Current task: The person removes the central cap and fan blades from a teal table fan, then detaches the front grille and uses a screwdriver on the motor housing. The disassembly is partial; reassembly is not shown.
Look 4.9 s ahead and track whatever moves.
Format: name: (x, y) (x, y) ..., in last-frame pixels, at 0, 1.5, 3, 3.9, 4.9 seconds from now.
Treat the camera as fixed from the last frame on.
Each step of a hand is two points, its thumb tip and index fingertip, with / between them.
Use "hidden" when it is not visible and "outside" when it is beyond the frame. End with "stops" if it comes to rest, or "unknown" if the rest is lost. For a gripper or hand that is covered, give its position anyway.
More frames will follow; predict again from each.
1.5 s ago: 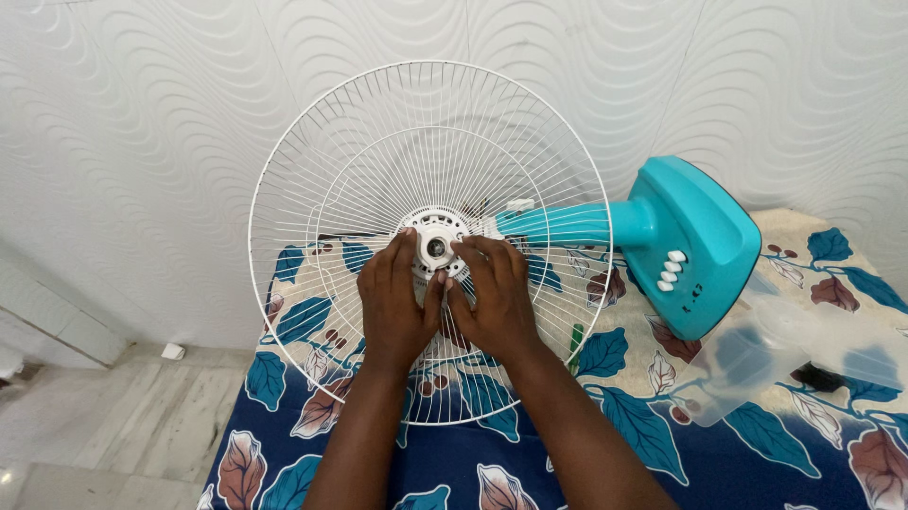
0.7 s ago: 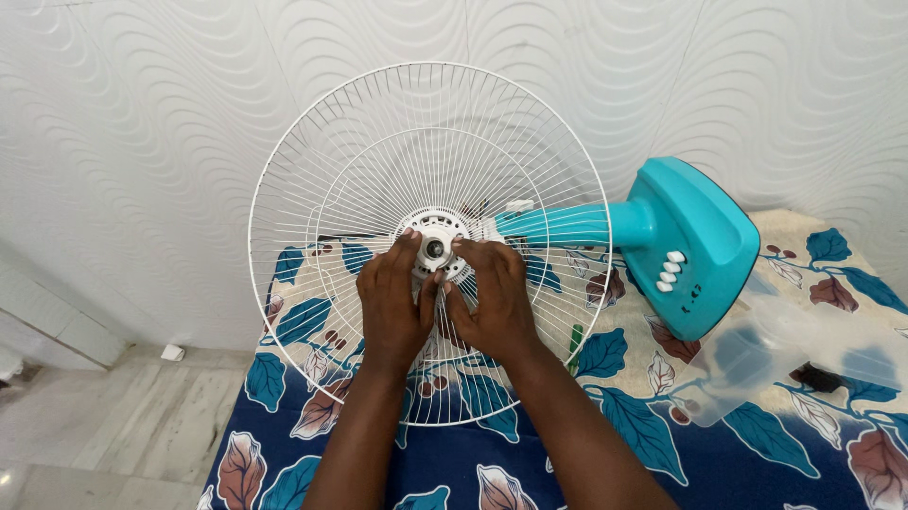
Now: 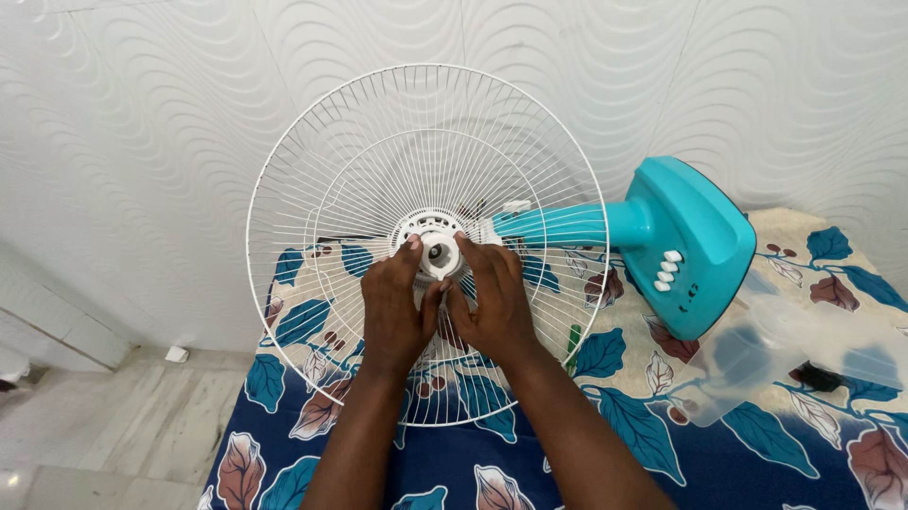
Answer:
white plastic lock nut: (440, 256) (457, 255) (778, 333) (750, 350) (768, 361)
white wire fan grille: (428, 241) (428, 241) (432, 255) stops
left hand: (446, 284)/(414, 247) (440, 270)/(438, 247) (434, 282)/(440, 265) stops
right hand: (452, 285)/(460, 238) (473, 271)/(479, 254) (786, 348)/(792, 364) (773, 355)/(807, 380) (614, 247)/(610, 255)

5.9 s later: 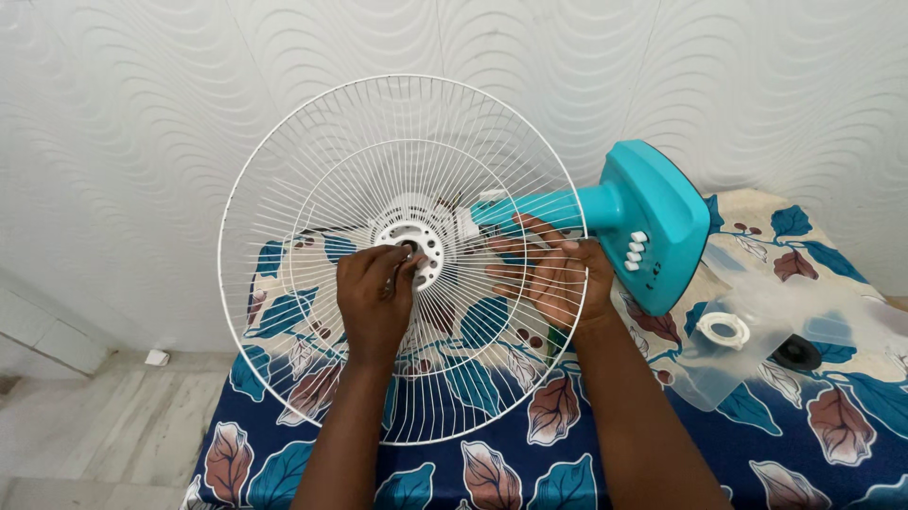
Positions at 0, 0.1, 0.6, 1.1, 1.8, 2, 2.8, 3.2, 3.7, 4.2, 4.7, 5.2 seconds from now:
white wire fan grille: (407, 255) (405, 260) (407, 275) (408, 285) (403, 302) (403, 302) (410, 288) (415, 285) (410, 280) (454, 269) (619, 233) (802, 224)
left hand: (419, 259)/(407, 250) (422, 262)/(410, 251) (417, 288)/(415, 263) (420, 299)/(416, 285) (415, 300)/(411, 306) (413, 295)/(409, 301) (329, 285)/(322, 267) (251, 293)/(229, 278) (254, 310)/(241, 278) (282, 288)/(272, 243) (409, 210)/(413, 161) (577, 180)/(596, 162)
right hand: (574, 243)/(516, 218) (573, 246)/(515, 222) (573, 254)/(514, 232) (570, 254)/(512, 239) (562, 256)/(506, 249) (562, 257)/(504, 249) (576, 243)/(515, 240) (587, 234)/(519, 235) (568, 233)/(543, 224) (639, 260)/(656, 182) (867, 276)/(891, 216) outside

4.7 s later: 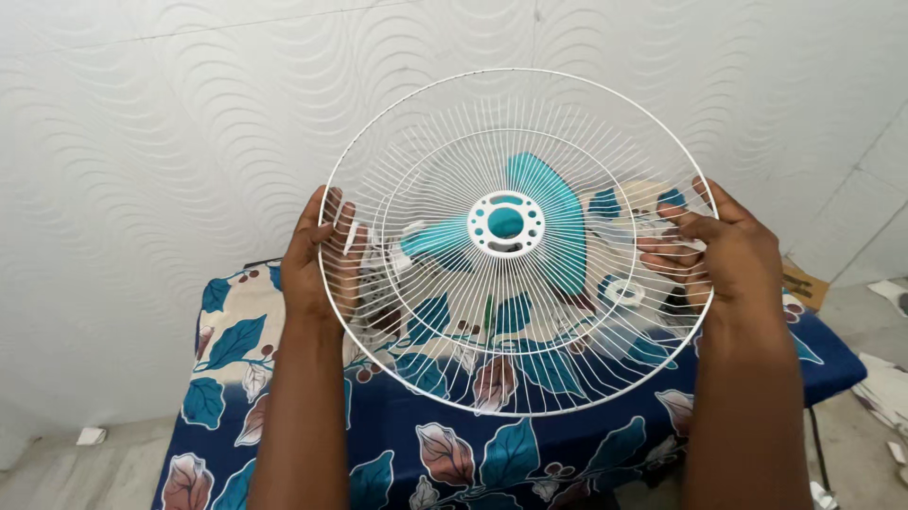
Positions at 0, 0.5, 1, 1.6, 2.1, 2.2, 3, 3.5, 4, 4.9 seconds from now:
white wire fan grille: (505, 224) (641, 201) (679, 214) (678, 235) (670, 246) (670, 245) (676, 242) (658, 239) stops
teal table fan body with white motor: (475, 231) (475, 231) (480, 218) (462, 202) (468, 212) (468, 214) (467, 217) (461, 220) (436, 223) (432, 220)
left hand: (326, 228)/(326, 187) (466, 186)/(485, 171) (448, 237)/(460, 198) (426, 226)/(434, 188) (424, 234)/(436, 198) (430, 245)/(438, 206) (353, 282)/(297, 267) (349, 291)/(300, 267) (317, 293)/(270, 272) (296, 289)/(267, 291)
right hand: (686, 228)/(697, 183) (829, 273)/(849, 236) (839, 314)/(848, 280) (830, 321)/(844, 286) (828, 306)/(821, 297) (816, 304)/(813, 297) (822, 306)/(854, 321) (571, 251)/(605, 219) (497, 229)/(527, 198) (489, 234)/(526, 202)

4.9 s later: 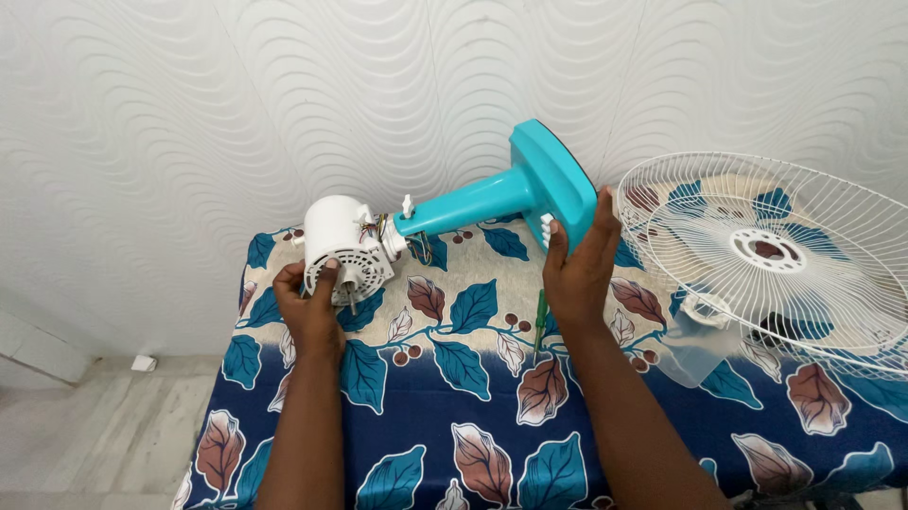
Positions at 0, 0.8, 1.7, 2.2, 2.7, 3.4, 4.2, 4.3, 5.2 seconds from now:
green-handled screwdriver: (541, 323) (544, 345) (462, 297) (414, 287) (413, 308) (404, 298) (410, 301) (411, 300) (402, 302)
left hand: (331, 262)/(301, 260) (337, 261)/(319, 276) (352, 270)/(331, 295) (342, 279)/(328, 299) (339, 279)/(328, 296) (341, 278)/(328, 297) (340, 278)/(328, 297) (340, 278)/(328, 297) (366, 288)/(337, 302)
right hand: (554, 225)/(607, 191) (524, 279)/(538, 276) (461, 304)/(464, 289) (423, 286)/(443, 287) (415, 325)/(412, 300) (418, 315)/(413, 295) (406, 309)/(409, 289) (411, 303)/(409, 291) (395, 308)/(404, 296)

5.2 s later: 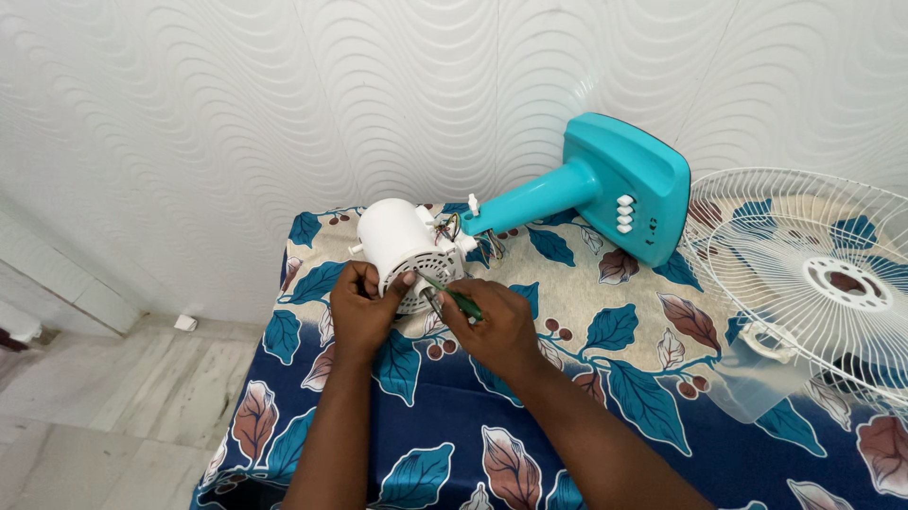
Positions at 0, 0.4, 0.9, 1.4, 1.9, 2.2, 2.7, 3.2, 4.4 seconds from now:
green-handled screwdriver: (451, 295) (450, 293) (436, 291) (436, 289) (435, 290) (433, 287) (433, 287) (432, 288) (443, 296)
right hand: (441, 299)/(451, 287) (441, 298)/(457, 295) (434, 318)/(428, 300) (432, 299)/(454, 308) (433, 308)/(442, 290) (429, 301)/(441, 301) (439, 296)/(443, 281) (429, 309)/(435, 288) (434, 303)/(446, 292)

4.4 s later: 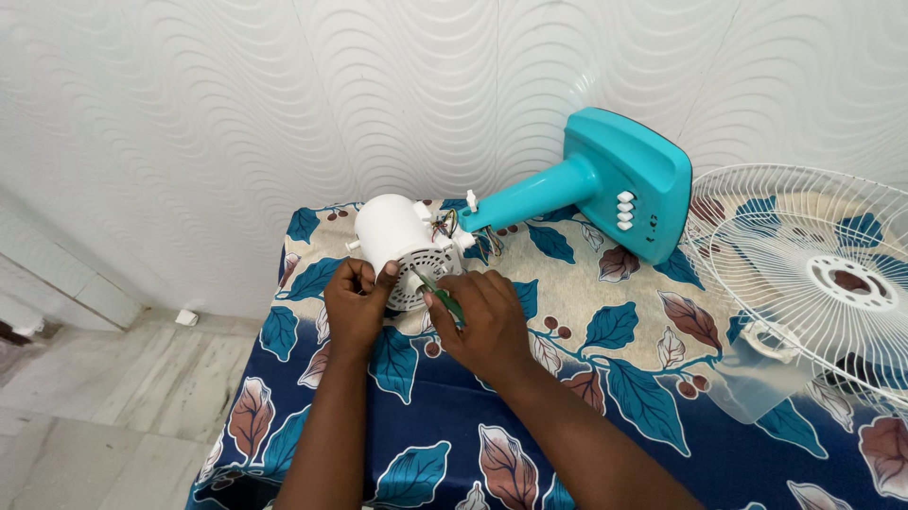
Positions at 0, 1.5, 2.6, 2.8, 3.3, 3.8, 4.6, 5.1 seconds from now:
green-handled screwdriver: (438, 292) (432, 288) (428, 281) (437, 279) (458, 288) (460, 289) (451, 279) (449, 284)
right hand: (430, 298)/(442, 287) (427, 300)/(436, 278) (437, 301)/(432, 275) (441, 297)/(440, 271) (456, 296)/(467, 292) (455, 298)/(468, 299) (456, 290)/(454, 278) (456, 287)/(457, 274)

